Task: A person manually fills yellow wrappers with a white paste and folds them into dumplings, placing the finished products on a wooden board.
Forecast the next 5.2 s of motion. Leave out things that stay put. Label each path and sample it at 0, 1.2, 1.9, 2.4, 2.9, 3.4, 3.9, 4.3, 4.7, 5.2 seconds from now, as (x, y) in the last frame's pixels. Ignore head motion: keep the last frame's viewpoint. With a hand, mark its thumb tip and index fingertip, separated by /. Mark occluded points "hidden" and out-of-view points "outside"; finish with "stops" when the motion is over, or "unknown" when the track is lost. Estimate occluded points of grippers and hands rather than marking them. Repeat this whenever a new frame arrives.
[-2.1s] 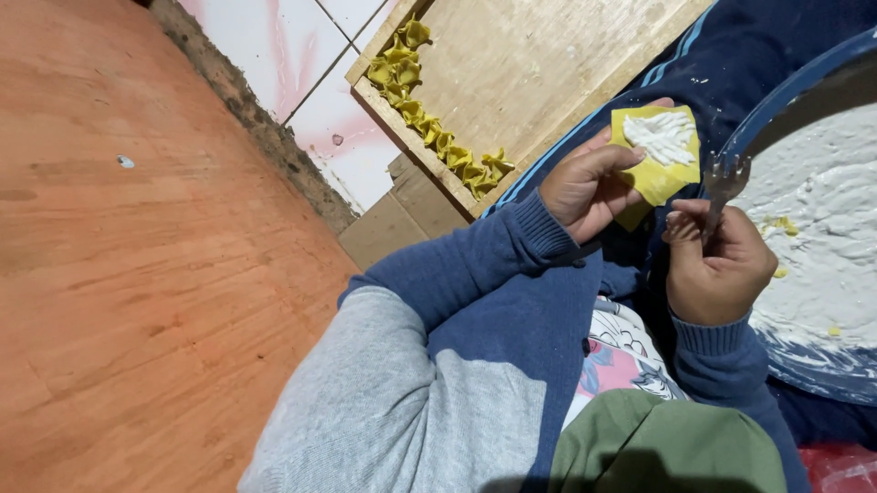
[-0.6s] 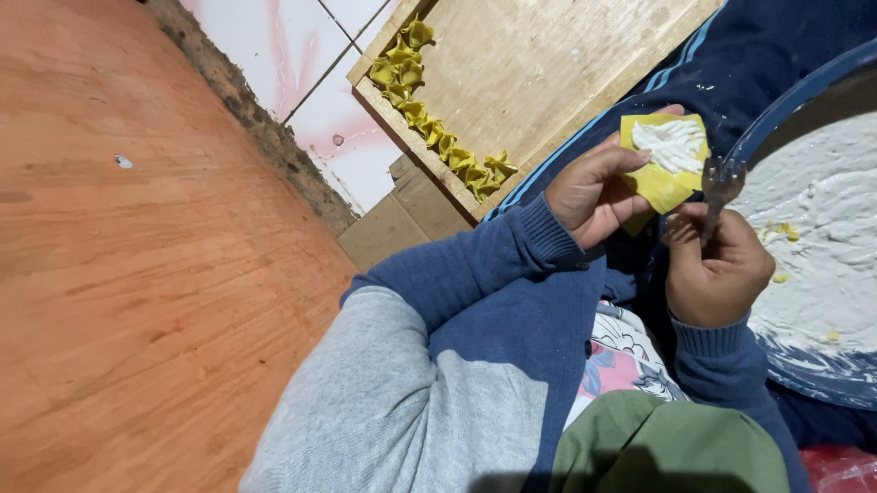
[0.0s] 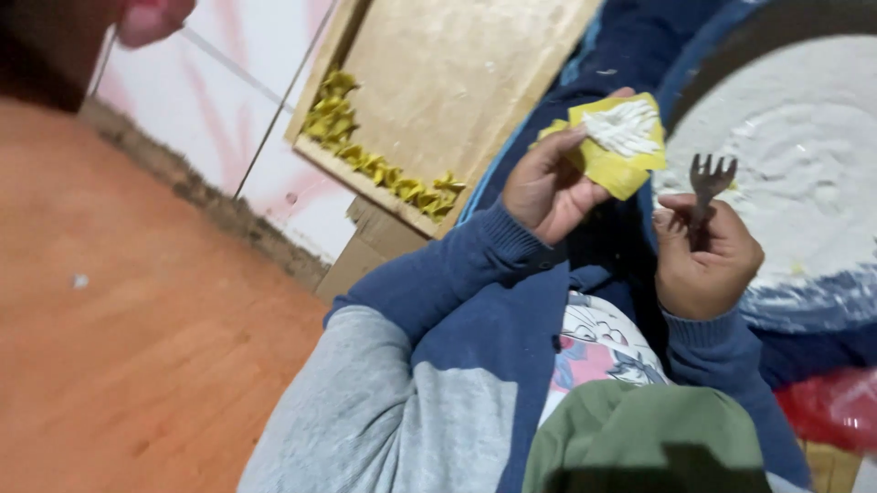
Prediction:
metal fork: (702, 208) (726, 266) (728, 261) (720, 238) (722, 254) (708, 248) (710, 243) (670, 235) (671, 237) (693, 236)
yellow wrapper with white filling: (619, 141) (606, 169) (602, 165) (602, 167) (601, 166) (612, 172) (627, 176) stops
left hand: (584, 138)/(622, 100) (580, 200)/(609, 159) (572, 198)/(602, 152) (575, 201)/(607, 152) (573, 201)/(605, 150) (580, 215)/(618, 148) (587, 225)/(632, 144) (586, 170)/(612, 150) (583, 155)/(616, 150) (578, 151)/(612, 145)
right hand: (667, 214)/(669, 207) (731, 291)/(734, 270) (748, 259)/(744, 266) (752, 241)/(739, 243) (738, 254)/(736, 255) (723, 260)/(723, 252) (721, 274)/(723, 248) (692, 250)/(680, 232) (696, 251)/(683, 235) (711, 254)/(704, 238)

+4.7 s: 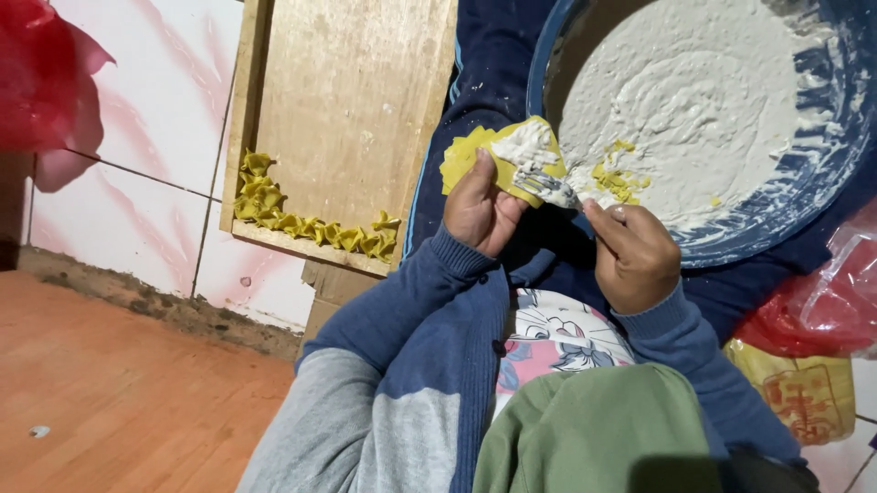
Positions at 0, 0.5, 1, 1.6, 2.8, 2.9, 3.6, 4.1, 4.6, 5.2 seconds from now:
metal fork: (577, 204) (593, 197) (593, 209) (620, 193) (627, 264) (622, 260) (641, 239) (654, 226) (666, 232) (634, 242)
yellow wrapper with white filling: (526, 157) (526, 155) (525, 156) (540, 167) (584, 216) (581, 224) (580, 214) (577, 197) (575, 194) (573, 209)
left hand: (483, 151)/(512, 137) (477, 149)/(508, 134) (479, 148)/(505, 132) (490, 146)/(537, 131) (558, 179)/(593, 190) (563, 183)/(598, 200) (549, 173)/(596, 183) (558, 193)/(571, 178) (559, 197)/(573, 174) (566, 206)/(567, 189)
right hand: (603, 210)/(585, 200) (616, 209)/(602, 197) (617, 214)/(601, 208) (632, 221)/(635, 206) (603, 217)/(606, 214) (601, 217)/(600, 217) (620, 209)/(616, 200) (599, 195)/(615, 189) (599, 195)/(616, 186) (589, 214)/(603, 196)

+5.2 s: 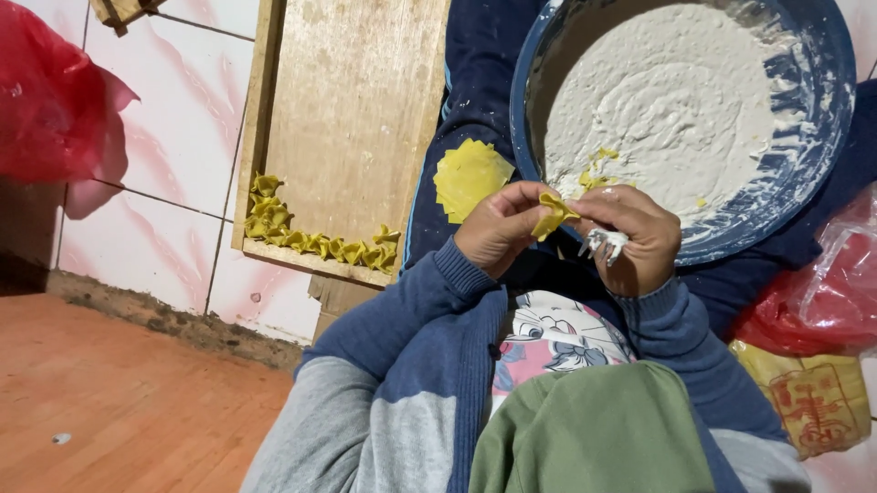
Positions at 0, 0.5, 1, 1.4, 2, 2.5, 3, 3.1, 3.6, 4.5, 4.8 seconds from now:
metal fork: (612, 241) (592, 249) (594, 252) (582, 249) (579, 248) (673, 210) (644, 209) (643, 213) (627, 220) (621, 205) (608, 198)
yellow wrapper with white filling: (555, 214) (547, 219) (553, 219) (547, 220) (549, 220) (550, 206) (554, 212) (556, 212) (564, 209) (573, 196) (567, 200)
left hand: (549, 211)/(551, 195) (548, 217)/(547, 200) (543, 213)/(549, 201) (545, 219)/(556, 204) (548, 221)/(557, 203) (529, 207)/(551, 188) (536, 209)/(552, 194) (542, 210)/(556, 194) (548, 216)/(549, 192) (563, 228)/(570, 177) (557, 225)/(558, 170)
right hand: (568, 216)/(580, 199) (556, 218)/(559, 214) (562, 212)/(565, 215) (557, 213)/(558, 213) (553, 216)/(556, 215) (623, 201)/(624, 187) (603, 210)/(598, 205) (600, 211)/(597, 206) (568, 225)/(584, 200) (585, 212)/(586, 191) (570, 200)/(574, 191)

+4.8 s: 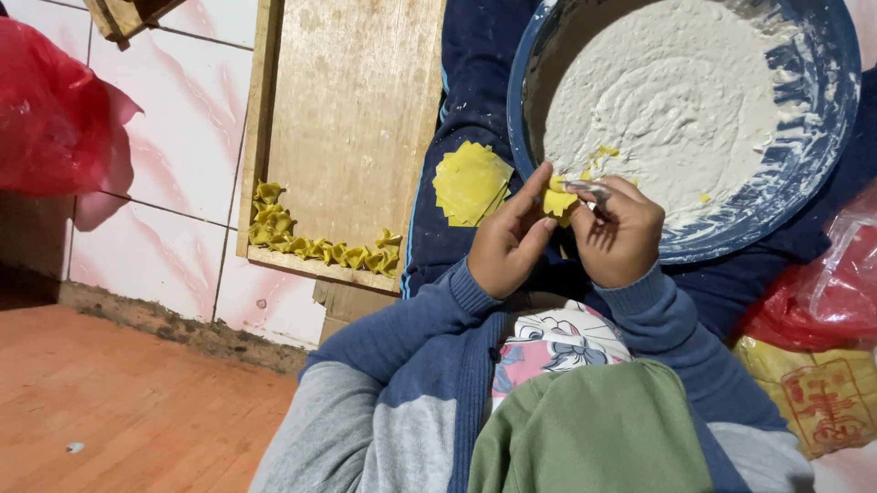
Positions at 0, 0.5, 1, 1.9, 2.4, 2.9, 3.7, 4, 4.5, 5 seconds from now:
metal fork: (599, 196) (588, 203) (606, 199) (633, 193) (646, 196) (649, 196) (646, 201) (649, 189) (647, 195) (644, 199)
yellow wrapper with white filling: (558, 199) (545, 202) (545, 198) (475, 175) (416, 175) (386, 159) (352, 165) (315, 182) (262, 201) (280, 201)
left hand: (549, 224)/(547, 169) (544, 214)/(538, 169) (537, 208)/(539, 172) (482, 191)/(470, 148) (421, 178)/(405, 167) (388, 162)/(374, 160) (352, 169)/(347, 167) (318, 188)/(315, 185) (268, 212)/(263, 211) (281, 210)/(278, 212)
right hand: (561, 199)/(564, 189) (569, 198)/(576, 182) (558, 197)/(569, 181) (598, 212)/(601, 194) (612, 204)/(611, 195) (612, 206)/(611, 197) (608, 211)/(608, 200) (614, 209)/(609, 199) stops

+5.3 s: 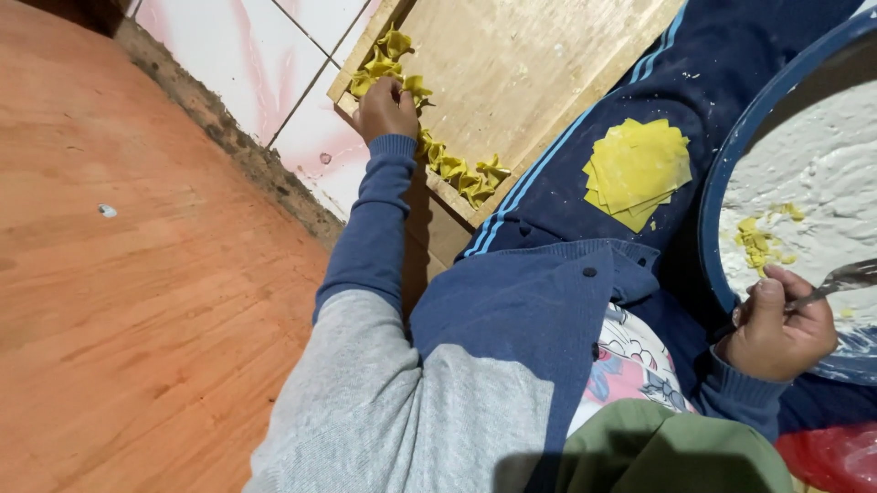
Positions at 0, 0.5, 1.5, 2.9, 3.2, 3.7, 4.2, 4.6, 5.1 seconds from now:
metal fork: (815, 294) (802, 293) (795, 292) (827, 318) (862, 355) (872, 388) (840, 364) (815, 349) (813, 311)
yellow wrapper with white filling: (412, 89) (409, 93) (411, 96) (430, 102) stops
plain yellow square wrapper: (641, 166) (641, 166) (641, 166) (641, 166) (641, 166) (636, 164) (644, 160) (629, 142) (645, 158)
left hand: (404, 94)/(400, 93) (398, 100)/(397, 90) (398, 100)/(391, 87) (637, 209)/(639, 198) (639, 208)/(642, 200) (622, 204)/(628, 198) (637, 168)/(634, 168) (616, 106)/(644, 107) (644, 139)/(673, 123)
right hand: (771, 283)/(772, 271) (756, 284)/(759, 273) (749, 284)/(753, 271) (782, 308)/(785, 298) (816, 340)/(821, 330) (827, 369)/(839, 358) (794, 349)/(804, 338) (766, 342)/(782, 327) (807, 343)/(821, 318)

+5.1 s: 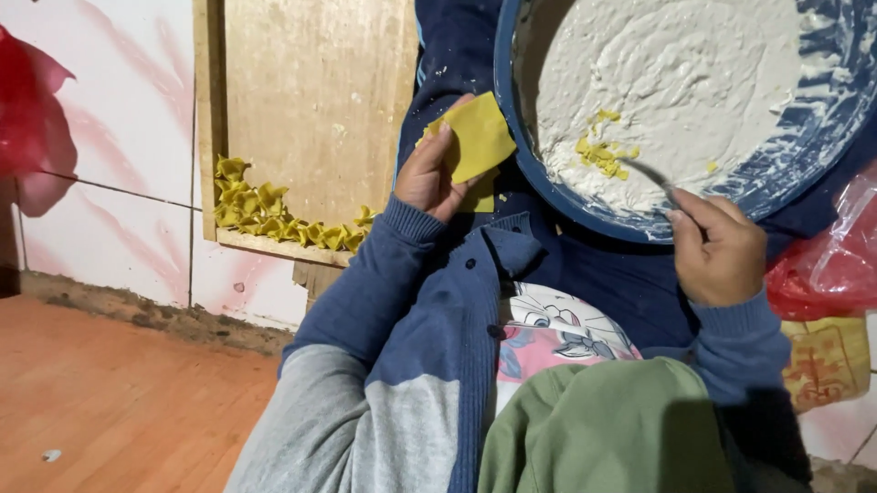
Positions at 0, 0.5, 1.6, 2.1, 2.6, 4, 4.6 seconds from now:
metal fork: (667, 189) (638, 190) (665, 205) (652, 211) (643, 204) (622, 193) (612, 191)
right hand: (678, 217)/(676, 192) (656, 200)/(643, 183) (684, 206)/(675, 197) (673, 219)/(665, 206) (661, 211)/(652, 199) (641, 202)/(635, 194) (629, 199)/(622, 188)

